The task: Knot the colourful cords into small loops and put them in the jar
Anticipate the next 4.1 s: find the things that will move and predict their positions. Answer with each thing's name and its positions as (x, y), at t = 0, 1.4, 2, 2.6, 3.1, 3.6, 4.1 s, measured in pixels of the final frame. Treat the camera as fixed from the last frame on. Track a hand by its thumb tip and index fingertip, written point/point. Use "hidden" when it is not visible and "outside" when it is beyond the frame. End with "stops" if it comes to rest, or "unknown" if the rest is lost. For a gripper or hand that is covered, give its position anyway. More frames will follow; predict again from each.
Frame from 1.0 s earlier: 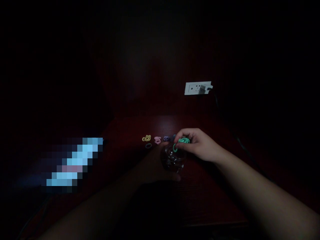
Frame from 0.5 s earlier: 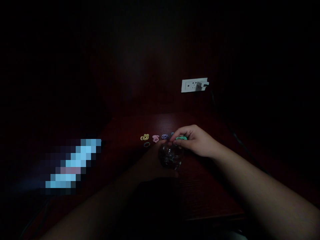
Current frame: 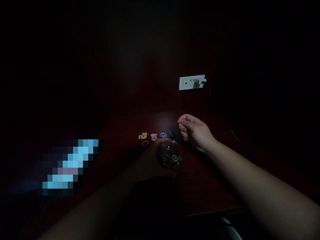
right hand: (181, 122)/(180, 122) (171, 142)/(174, 141) (171, 143)/(170, 144) (171, 144)/(172, 145) (172, 144)/(175, 142) (172, 142)/(171, 144) (171, 143)/(173, 143)

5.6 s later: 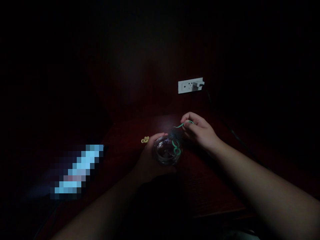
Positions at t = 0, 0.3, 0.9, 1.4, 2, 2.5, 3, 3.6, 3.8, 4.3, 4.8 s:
clear plastic jar: (167, 150) (165, 149) (170, 153) (171, 154) (171, 154) (171, 155) (171, 154) (172, 156) (173, 159) (169, 155) (169, 154)
bunch of green cord loops: (189, 123) (186, 125) (184, 135) (184, 137) (184, 130) (180, 128) (179, 130) (181, 131) (184, 132) (177, 132) (180, 134)
left hand: (177, 174)/(165, 136) (177, 173)/(166, 139) (178, 174)/(168, 139) (179, 176)/(169, 139) (177, 178)/(171, 139) (177, 178)/(170, 140) (177, 177)/(170, 140) (178, 182)/(173, 143) (177, 186)/(174, 145) (177, 181)/(170, 141) (175, 180)/(169, 140)
right hand: (183, 123)/(183, 123) (182, 126)/(181, 127) (175, 139)/(173, 139) (174, 142)/(168, 141) (184, 133)/(184, 134) (179, 127)/(178, 129) (178, 130)/(177, 133) (179, 130)/(180, 133) (179, 131)/(180, 133) (177, 132)/(180, 137) (178, 131)/(184, 138)

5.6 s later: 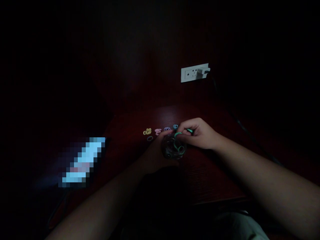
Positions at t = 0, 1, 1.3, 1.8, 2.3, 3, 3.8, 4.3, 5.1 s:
bunch of green cord loops: (189, 131) (189, 118) (188, 117) (188, 125) (184, 119) (181, 119) (182, 120) (183, 121) (180, 126)
right hand: (178, 139)/(180, 141) (186, 122)/(182, 121) (182, 117)/(180, 118) (184, 120)/(180, 122) (182, 123)/(179, 122) (179, 120)/(175, 125) (182, 117)/(187, 129) (182, 121)/(186, 129) (181, 124)/(184, 135)

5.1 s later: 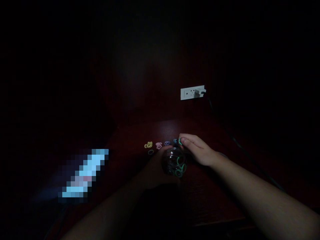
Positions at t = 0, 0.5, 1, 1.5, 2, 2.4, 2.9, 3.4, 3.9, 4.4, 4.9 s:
clear plastic jar: (174, 162) (173, 163) (173, 163) (174, 165) (177, 173) (176, 172) (175, 171) stops
bunch of green cord loops: (181, 141) (185, 150) (185, 135) (190, 150) (197, 151) (195, 153) (192, 153) (194, 155) (194, 157) (191, 153) (184, 156)
left hand: (179, 185)/(174, 147) (181, 184)/(176, 148) (179, 185)/(173, 148) (182, 187)/(174, 150) (184, 199)/(175, 159) (184, 198)/(174, 160) (184, 191)/(174, 159) (184, 193)/(174, 159) (185, 193)/(174, 159) (185, 192)/(174, 159) (183, 192)/(172, 153)
right hand: (181, 139)/(184, 150) (175, 157)/(174, 156) (184, 138)/(181, 139) (189, 154)/(186, 157) (191, 153)/(192, 154) (190, 155)/(187, 157) (189, 157)/(186, 158) (191, 155)/(188, 155) (190, 156)/(195, 156) (188, 155)/(190, 154) (181, 158)/(183, 158)

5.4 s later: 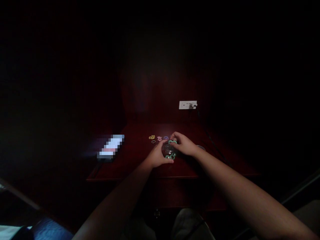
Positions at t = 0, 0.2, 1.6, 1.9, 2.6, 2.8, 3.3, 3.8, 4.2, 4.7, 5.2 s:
bunch of green cord loops: (173, 141) (174, 142) (172, 155) (173, 155) (172, 154) (172, 154) (172, 154) (172, 153) (171, 154) (174, 154) (176, 151)
bunch of orange cord loops: (180, 138) (180, 138) (180, 138) (180, 138) (180, 138) (180, 138) (180, 138) (181, 138) (180, 133) (176, 131) (176, 132)
right hand: (171, 144)/(171, 141) (171, 145)/(172, 142) (179, 142)/(181, 143) (178, 142)/(180, 144) (180, 131)/(179, 132) (181, 141)/(178, 133) (183, 143)/(177, 141) (181, 142)/(180, 140) (177, 138)/(178, 137) (173, 133)/(173, 133) (173, 133)/(174, 135)

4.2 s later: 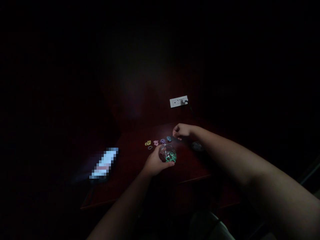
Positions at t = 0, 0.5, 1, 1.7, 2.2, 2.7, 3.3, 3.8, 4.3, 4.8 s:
clear plastic jar: (167, 154) (170, 154) (172, 150) stops
bunch of green cord loops: (171, 157) (174, 156) (176, 153) stops
bunch of orange cord loops: (175, 133) (171, 130) (171, 129) (171, 129) (171, 130) (171, 130) (170, 130) (168, 133) (168, 131) (170, 129)
left hand: (174, 165)/(166, 146) (176, 166)/(170, 147) (177, 162)/(173, 143) (176, 158)/(171, 141) (176, 159)/(171, 141) stops
right hand: (174, 138)/(175, 137) (168, 134)/(168, 134) (168, 134)/(169, 136) (170, 136)/(171, 134) (169, 139)/(169, 138) (169, 139)/(169, 139) (168, 138)/(170, 138) (168, 136)/(170, 140) (168, 137)/(170, 138) (173, 133)/(173, 134)

